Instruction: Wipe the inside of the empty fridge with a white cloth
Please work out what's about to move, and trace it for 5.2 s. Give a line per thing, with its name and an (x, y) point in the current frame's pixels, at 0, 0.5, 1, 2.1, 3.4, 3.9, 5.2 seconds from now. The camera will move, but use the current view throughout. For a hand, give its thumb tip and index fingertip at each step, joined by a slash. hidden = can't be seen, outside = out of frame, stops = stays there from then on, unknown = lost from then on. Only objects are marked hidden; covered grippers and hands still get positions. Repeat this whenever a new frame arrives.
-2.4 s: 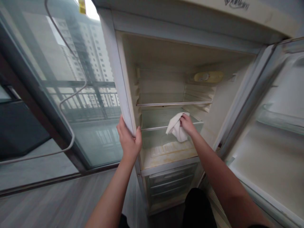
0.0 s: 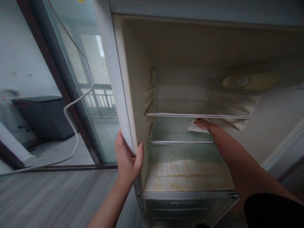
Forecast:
white cloth: (181, 130) (201, 134) (202, 135) (159, 142) (191, 130) (162, 137) hidden
left hand: (143, 145)/(121, 130) (139, 151)/(122, 134) (132, 176)/(138, 165) (145, 170)/(134, 161) (145, 171)/(136, 164) (145, 171)/(135, 163) (144, 175)/(138, 166)

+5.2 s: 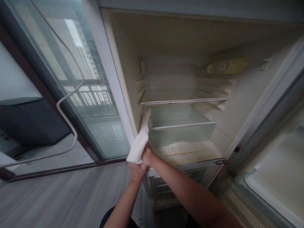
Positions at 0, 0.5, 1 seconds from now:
white cloth: hidden (160, 158) (205, 143)

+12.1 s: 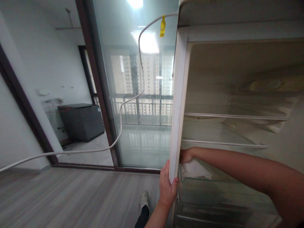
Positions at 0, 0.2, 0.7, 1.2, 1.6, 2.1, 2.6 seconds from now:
white cloth: (194, 169) (194, 166) (216, 163) (211, 166) (206, 168) stops
left hand: (175, 179)/(168, 164) (175, 180)/(168, 165) (175, 179)/(168, 165) (174, 178)/(168, 164) (174, 177)/(168, 164) (174, 177)/(168, 165) (172, 185)/(168, 171)
right hand: (181, 166)/(179, 165) (181, 163)/(178, 161) (211, 162)/(209, 151) unknown

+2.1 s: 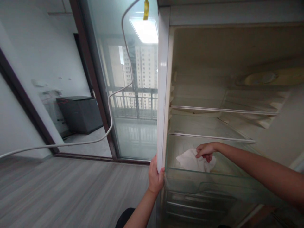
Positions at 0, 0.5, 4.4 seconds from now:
white cloth: (194, 161) (194, 161) (209, 152)
left hand: (162, 168)/(158, 156) (160, 174)/(158, 162) (171, 130)/(158, 114)
right hand: (196, 160)/(200, 156) (195, 160)/(200, 156) (205, 143)/(204, 147)

